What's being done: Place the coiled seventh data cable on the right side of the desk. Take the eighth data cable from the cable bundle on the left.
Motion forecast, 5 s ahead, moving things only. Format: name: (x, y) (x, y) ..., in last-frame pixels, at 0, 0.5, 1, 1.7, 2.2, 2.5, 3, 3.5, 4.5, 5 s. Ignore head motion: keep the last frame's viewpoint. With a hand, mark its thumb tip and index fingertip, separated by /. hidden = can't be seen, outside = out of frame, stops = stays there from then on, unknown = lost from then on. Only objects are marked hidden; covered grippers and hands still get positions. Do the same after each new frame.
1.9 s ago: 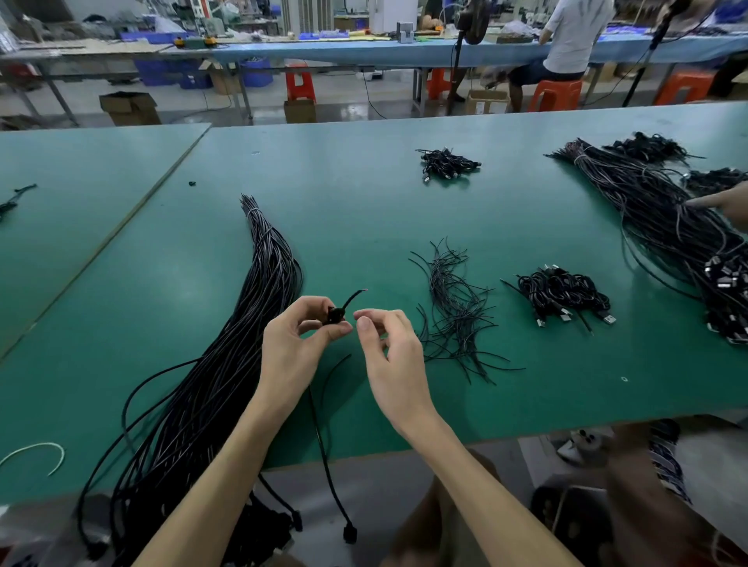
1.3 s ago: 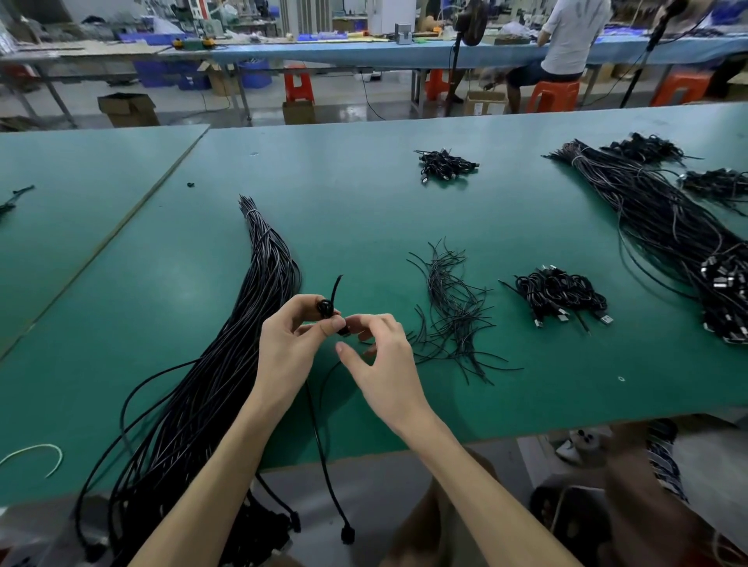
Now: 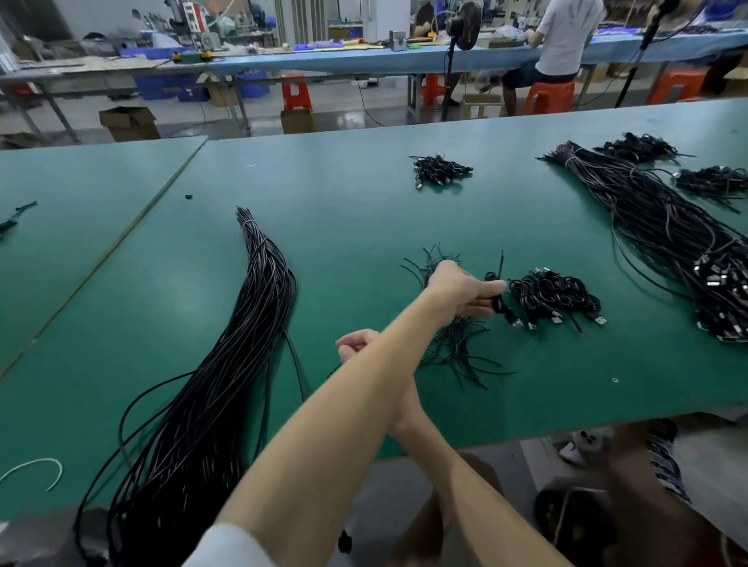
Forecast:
black USB data cable: (499, 299) (522, 314) stops
black USB data cable: hidden hidden hidden hidden hidden hidden hidden (315, 312) (362, 288) (346, 231)
left hand: (503, 289)/(490, 297) (508, 308)/(502, 305) (395, 272)/(414, 268) (280, 348)/(287, 346) (266, 332)/(265, 314) (270, 313)/(260, 307) (254, 315)/(258, 313) (336, 342)/(324, 363) (337, 309)/(345, 317) (314, 277)/(323, 277)

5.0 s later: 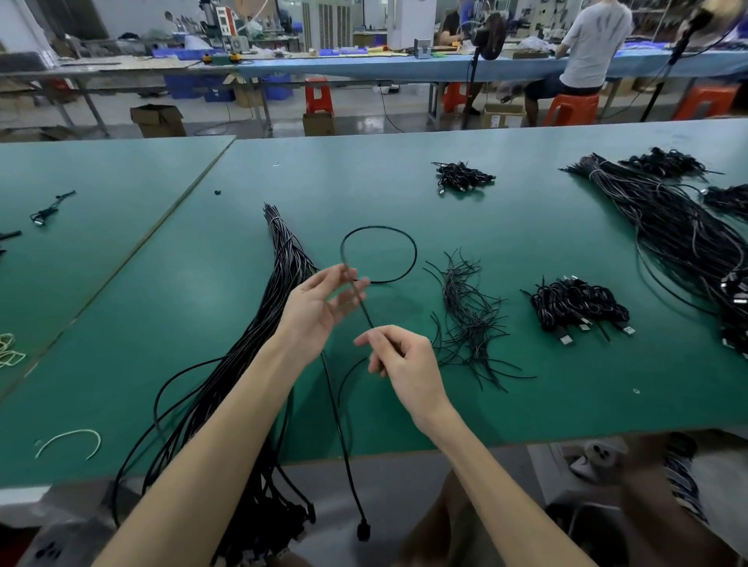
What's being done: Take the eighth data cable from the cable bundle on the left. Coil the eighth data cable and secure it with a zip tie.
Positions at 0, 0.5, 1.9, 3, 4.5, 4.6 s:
black USB data cable: (376, 228) (387, 236) (396, 238) (409, 289) (407, 292) (404, 299)
left hand: (342, 271)/(351, 272) (352, 296)/(359, 295) (342, 317)/(367, 291) (307, 274)/(307, 297) (365, 323)/(377, 319) (359, 314)/(374, 313)
right hand: (372, 333)/(358, 344) (367, 332)/(361, 337) (380, 330)/(386, 328) (356, 341)/(356, 357) (386, 323)/(380, 318) (376, 327)/(369, 325)

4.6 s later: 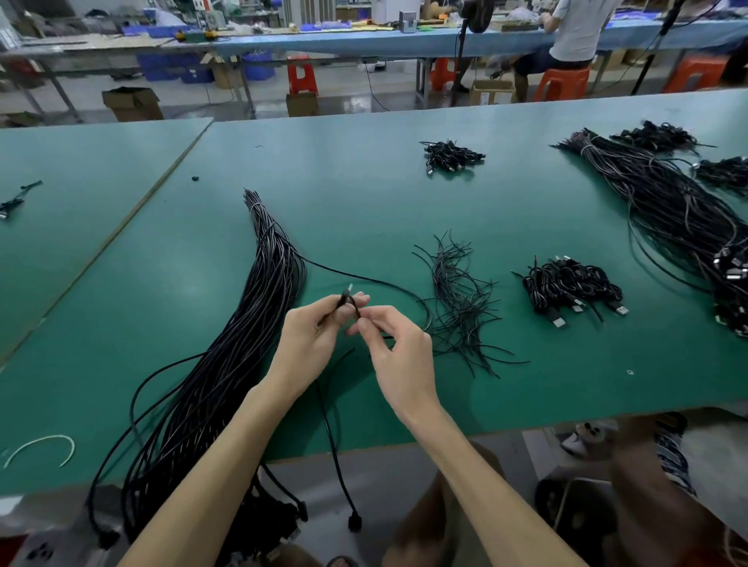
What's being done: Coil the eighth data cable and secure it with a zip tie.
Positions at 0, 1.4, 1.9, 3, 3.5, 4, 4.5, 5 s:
black USB data cable: (392, 289) (332, 309) (337, 309) (331, 308) (331, 314) (360, 325) (358, 314) (338, 306)
left hand: (345, 305)/(360, 304) (323, 282)/(360, 288) (309, 279)/(319, 297) (316, 279)/(321, 308) (300, 271)/(307, 306) (346, 334)/(347, 343) (349, 325)/(360, 317) (346, 304)/(357, 317)
right hand: (363, 320)/(355, 317) (340, 338)/(341, 348) (344, 332)/(345, 355) (352, 332)/(352, 347) (348, 332)/(345, 351) (373, 325)/(358, 327) (381, 309)/(366, 314) (360, 318)/(355, 309)

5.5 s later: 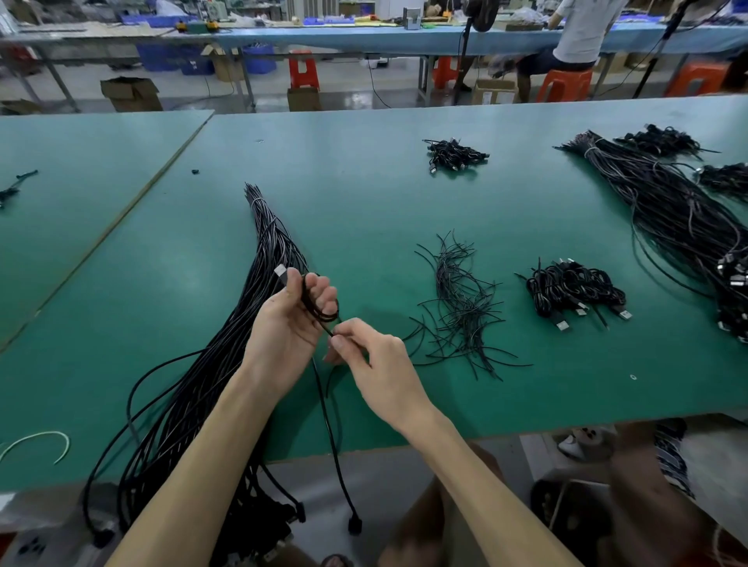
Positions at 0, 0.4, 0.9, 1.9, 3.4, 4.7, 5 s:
black USB data cable: (318, 304) (337, 316) (358, 318) (334, 303) (318, 295) (359, 319) (354, 317)
left hand: (298, 270)/(319, 282) (334, 289)/(333, 325) (355, 327)/(349, 336) (341, 304)/(347, 310) (306, 279)/(328, 269) (343, 331)/(348, 339) (341, 332)/(353, 330)
right hand: (336, 338)/(332, 342) (353, 330)/(350, 338) (381, 327)/(368, 309) (373, 330)/(357, 300) (358, 326)/(349, 322) (388, 314)/(380, 309) (381, 315)/(380, 308)

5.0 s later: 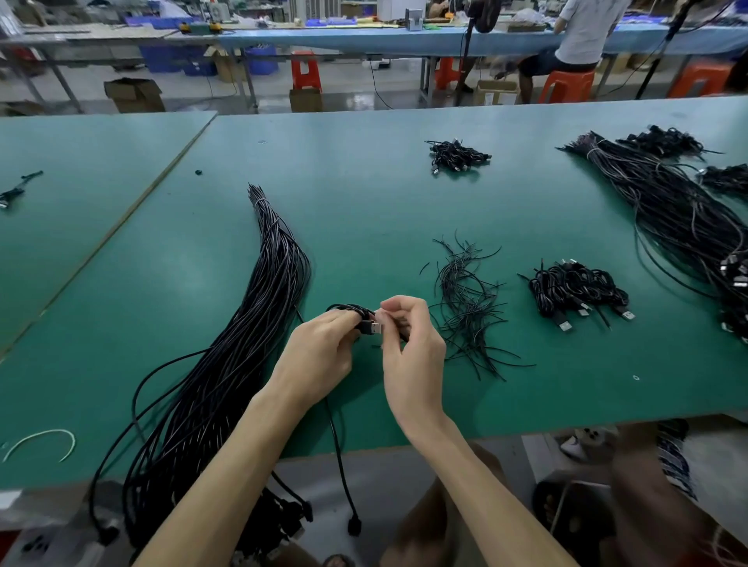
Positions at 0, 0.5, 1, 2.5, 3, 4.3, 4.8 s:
black USB data cable: (359, 317) (348, 308) (346, 302) (328, 301) (331, 305) (354, 318) (355, 315)
left hand: (345, 332)/(357, 330) (351, 315)/(358, 319) (346, 307)/(360, 302) (319, 287)/(338, 280) (319, 288)/(342, 281) (354, 311)/(370, 318) (355, 308)/(368, 319)
right hand: (385, 314)/(384, 307) (375, 320)/(370, 311) (358, 327)/(360, 333) (361, 329)/(360, 336) (359, 333)/(363, 342) (377, 320)/(367, 311) (379, 320)/(369, 307)

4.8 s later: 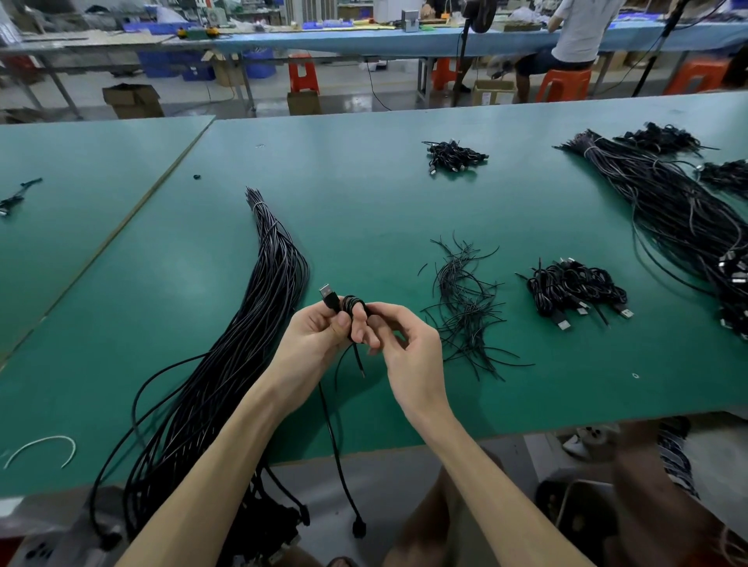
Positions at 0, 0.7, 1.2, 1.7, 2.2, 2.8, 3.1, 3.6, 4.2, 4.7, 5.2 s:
thin black zip tie: hidden hidden hidden hidden hidden (395, 343) (396, 344) (386, 355) (397, 317) (371, 303) (374, 308)
left hand: (352, 310)/(365, 321) (352, 309)/(366, 318) (352, 315)/(369, 317) (349, 313)/(357, 326) (354, 313)/(360, 327) (342, 305)/(350, 319) (342, 306)/(353, 318) (335, 302)/(347, 315) (330, 299)/(344, 312) (352, 315)/(360, 324) (362, 322)/(369, 323)
right hand: (376, 321)/(366, 309) (377, 321)/(367, 311) (379, 319)/(369, 310) (373, 324)/(367, 305) (380, 322)/(372, 310) (409, 315)/(414, 306) (401, 335)/(401, 331) (388, 338)/(394, 335) (403, 310)/(403, 315) (367, 312)/(372, 301) (374, 317)/(373, 311)

